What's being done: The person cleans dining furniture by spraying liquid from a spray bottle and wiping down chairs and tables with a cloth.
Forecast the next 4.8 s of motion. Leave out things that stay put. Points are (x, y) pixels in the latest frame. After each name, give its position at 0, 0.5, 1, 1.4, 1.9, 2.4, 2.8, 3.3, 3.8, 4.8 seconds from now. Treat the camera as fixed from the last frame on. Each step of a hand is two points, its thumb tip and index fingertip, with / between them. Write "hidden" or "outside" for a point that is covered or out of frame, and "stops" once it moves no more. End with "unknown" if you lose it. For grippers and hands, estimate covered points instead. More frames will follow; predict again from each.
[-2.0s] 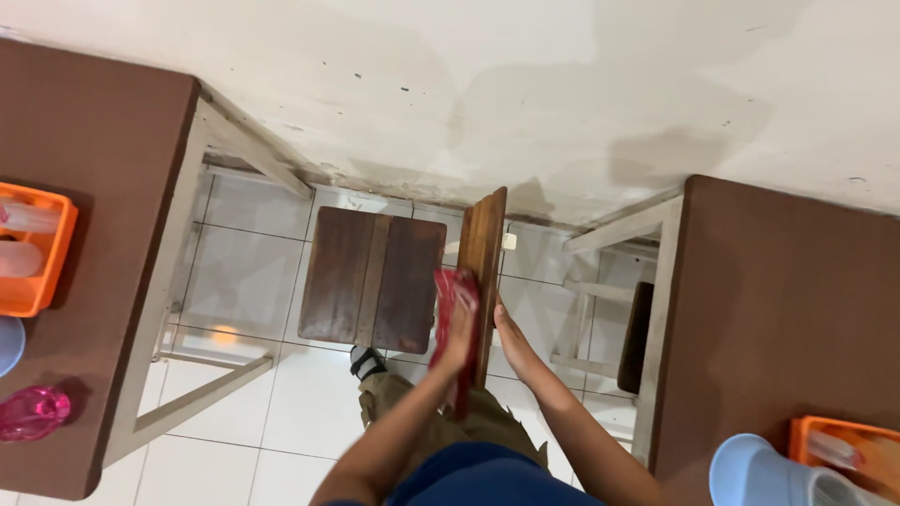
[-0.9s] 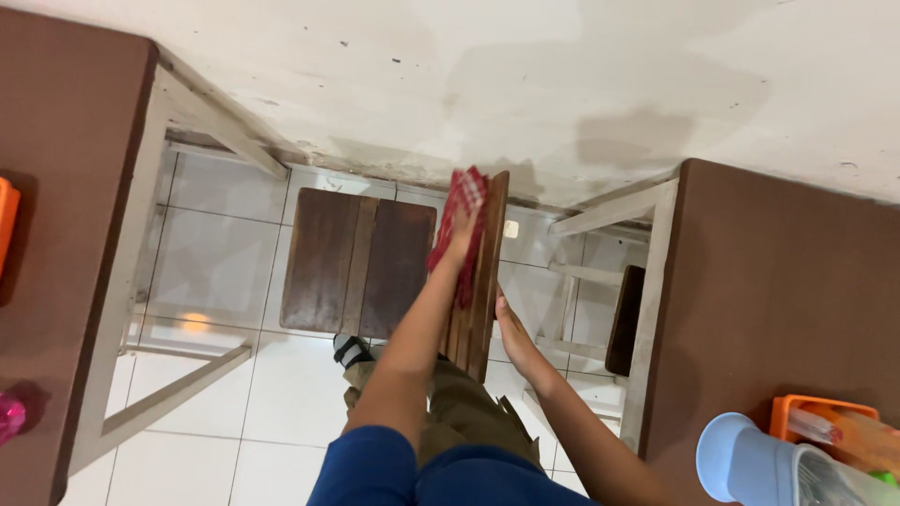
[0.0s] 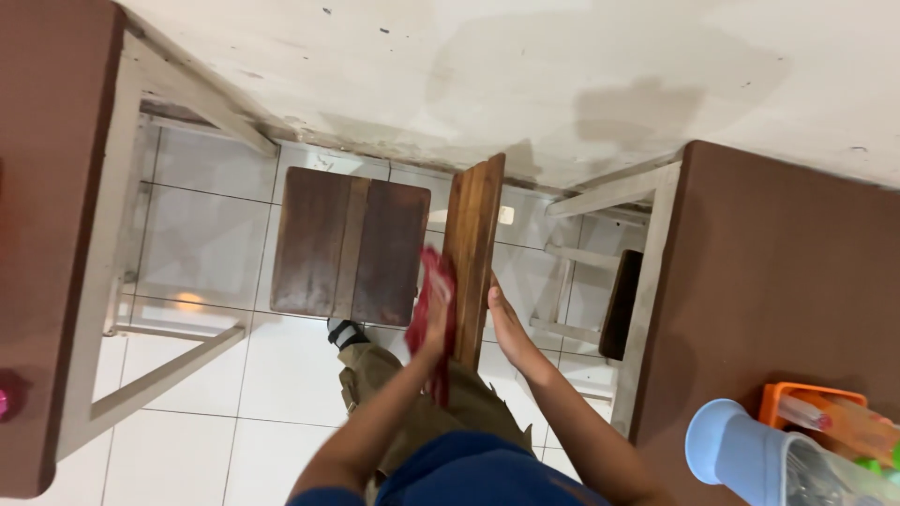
red checked cloth: (432, 306) (439, 265) (464, 250) (465, 341) (473, 214) (468, 290) (454, 222) (429, 366) (63, 325) outside
left hand: (421, 281)/(430, 254) (465, 256)/(453, 223) (497, 217)/(480, 180) (483, 331)/(467, 295) (497, 185)/(487, 152) (499, 283)/(487, 245) (475, 198)/(463, 172) (424, 324)/(430, 314) outside (326, 315)/(326, 316)
right hand: (494, 287)/(483, 261) (497, 284)/(481, 260) (507, 275)/(487, 256) (503, 283)/(478, 267) (504, 288)/(488, 265) (506, 291)/(489, 273) (510, 293)/(494, 271) (495, 304)/(520, 268) (209, 363)/(184, 301) (489, 235)/(529, 205)

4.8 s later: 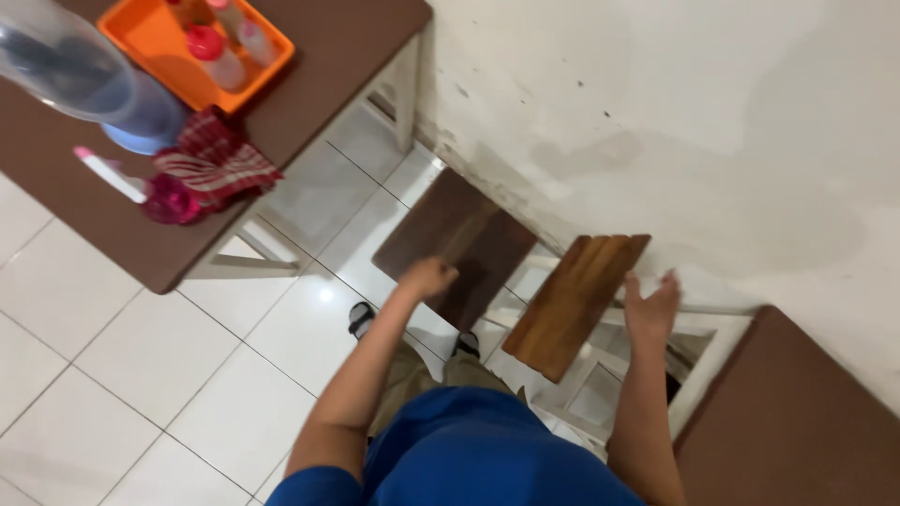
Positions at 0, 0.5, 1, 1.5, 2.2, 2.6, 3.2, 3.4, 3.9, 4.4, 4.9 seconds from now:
wooden chair with slatted backrest: (516, 281) (520, 289) (439, 215) (361, 175) (346, 140) (341, 140) (334, 134) stops
pink spray bottle: (159, 195) (159, 195) (159, 195) (159, 195) (159, 195) (159, 195) (159, 195) (125, 193) outside outside outside
left hand: (456, 271)/(447, 274) (526, 342)/(524, 377) (430, 274)/(447, 270) (322, 222)/(337, 218) (283, 182)/(302, 181) (286, 183)/(305, 188) (187, 240)/(156, 238) (153, 211)/(29, 197) (292, 55)/(219, 1) (208, 38)/(180, 35) (159, 25)/(133, 24)
right hand: (631, 269)/(665, 264) (572, 308)/(567, 301) (468, 216)/(466, 217) (366, 172)/(368, 170) (324, 132)/(329, 133) (321, 147)/(347, 181) (126, 204)/(108, 181) (80, 191)/(65, 167) outside outside outside

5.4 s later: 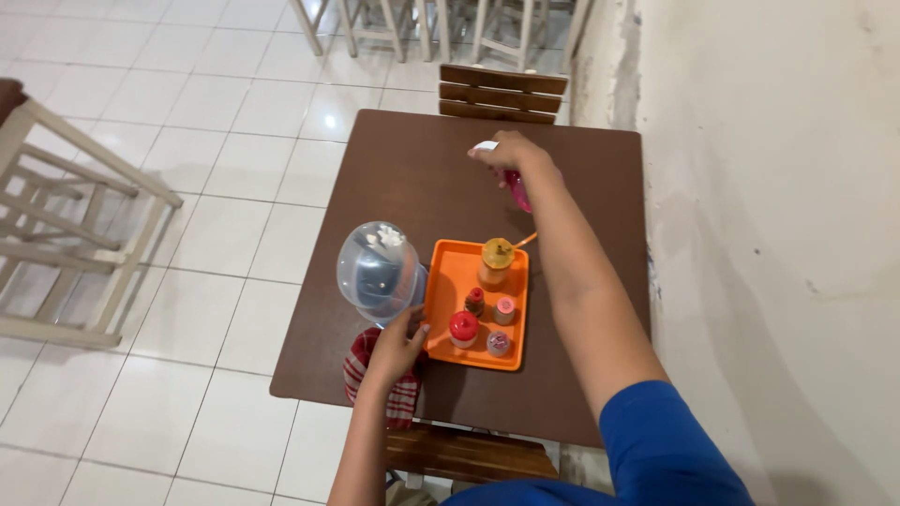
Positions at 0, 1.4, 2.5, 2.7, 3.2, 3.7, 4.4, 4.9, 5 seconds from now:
red checked cloth: (377, 374) (377, 374) (452, 419) (522, 459) (631, 345) (599, 347) (599, 195) (610, 148) (613, 151)
pink spray bottle: (516, 183) (306, 350) (318, 343) stops
left hand: (427, 326)/(421, 306) (325, 371)/(301, 337) (352, 374)/(396, 369) (425, 397)/(437, 381) (544, 344)/(547, 318) (555, 374)/(544, 339) (566, 286)/(563, 261) (564, 289)/(558, 265) (564, 291)/(560, 270)
right hand: (470, 154)/(494, 166) (437, 379)/(443, 379) (513, 458)/(510, 435) outside/(608, 484) (722, 381)/(728, 372) (553, 355)/(566, 322) (565, 198)/(573, 178) (584, 140)/(597, 121) (587, 146)/(600, 128)

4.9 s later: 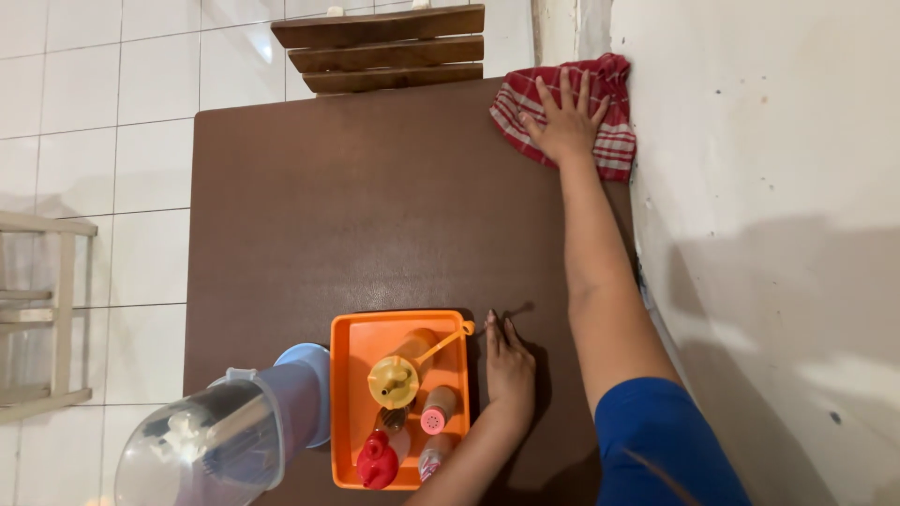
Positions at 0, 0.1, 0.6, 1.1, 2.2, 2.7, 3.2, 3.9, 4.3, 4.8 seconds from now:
red checked cloth: (565, 117) (570, 121) (586, 322) (512, 131) (492, 124) (572, 185) (583, 427) (554, 495) (529, 280) (550, 409)
left hand: (516, 354)/(506, 319) (517, 357)/(509, 324) (508, 359)/(510, 316) (496, 352)/(500, 302) (489, 338)/(479, 298) (491, 330)/(480, 296) (499, 473)/(483, 479) outside outside/(377, 499) (389, 491)/(372, 474)
right hand: (522, 117)/(539, 77) (527, 127)/(545, 90) (539, 346)/(553, 307) (466, 156)/(469, 124) (455, 149)/(458, 112) (537, 204)/(554, 168) (540, 455)/(554, 416) outside (482, 313)/(486, 278) (499, 445)/(508, 405)

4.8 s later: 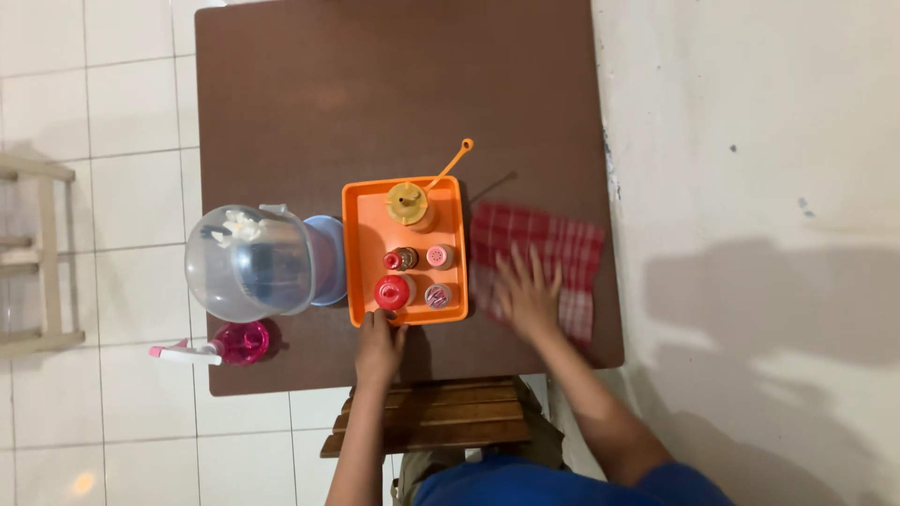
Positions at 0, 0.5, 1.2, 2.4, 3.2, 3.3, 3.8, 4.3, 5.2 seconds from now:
red checked cloth: (536, 267) (559, 208) (347, 362) (237, 355) (208, 216) (211, 236) (218, 279) (201, 232) (226, 77)
pink spray bottle: (233, 344) (233, 344) (233, 344) outside outside outside (25, 244) outside (31, 21)
left hand: (405, 325)/(389, 313) (373, 331)/(365, 323) (256, 395)/(224, 394) outside/(70, 500) (20, 376)/outside (30, 352)/outside (36, 276)/(33, 222) outside (30, 49)/(34, 3)
right hand: (495, 287)/(501, 255) (530, 231)/(536, 197) (347, 392)/(318, 378) (230, 394)/(209, 359) (178, 238)/(176, 203) (185, 251)/(179, 216) (197, 288)/(198, 257) (172, 226)/(189, 199) (200, 84)/(211, 49)

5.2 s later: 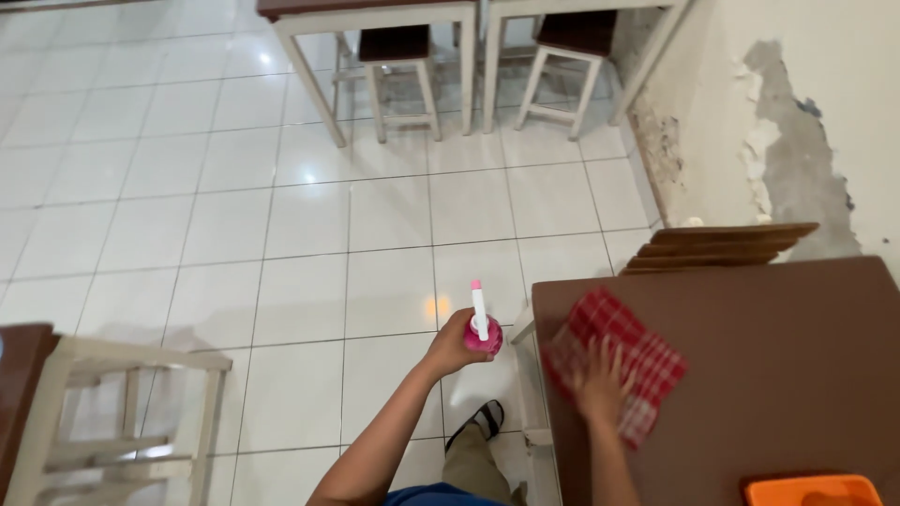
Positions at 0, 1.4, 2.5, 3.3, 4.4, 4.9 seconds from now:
red checked cloth: (616, 364) (684, 327) (787, 393) (879, 407) (795, 343) (849, 285)
pink spray bottle: (482, 330) (577, 257) (652, 300) (726, 301) stops
left hand: (493, 361)/(481, 312) (570, 282)/(584, 246) (646, 320)/(673, 290) (675, 312)/(718, 269) (664, 290)/(665, 285) (661, 293)/(673, 290)
right hand: (576, 364)/(594, 335) (647, 314)/(677, 300) (764, 366)/(800, 379) (859, 377)/outside (748, 324)/(781, 317) (817, 260)/(852, 255)

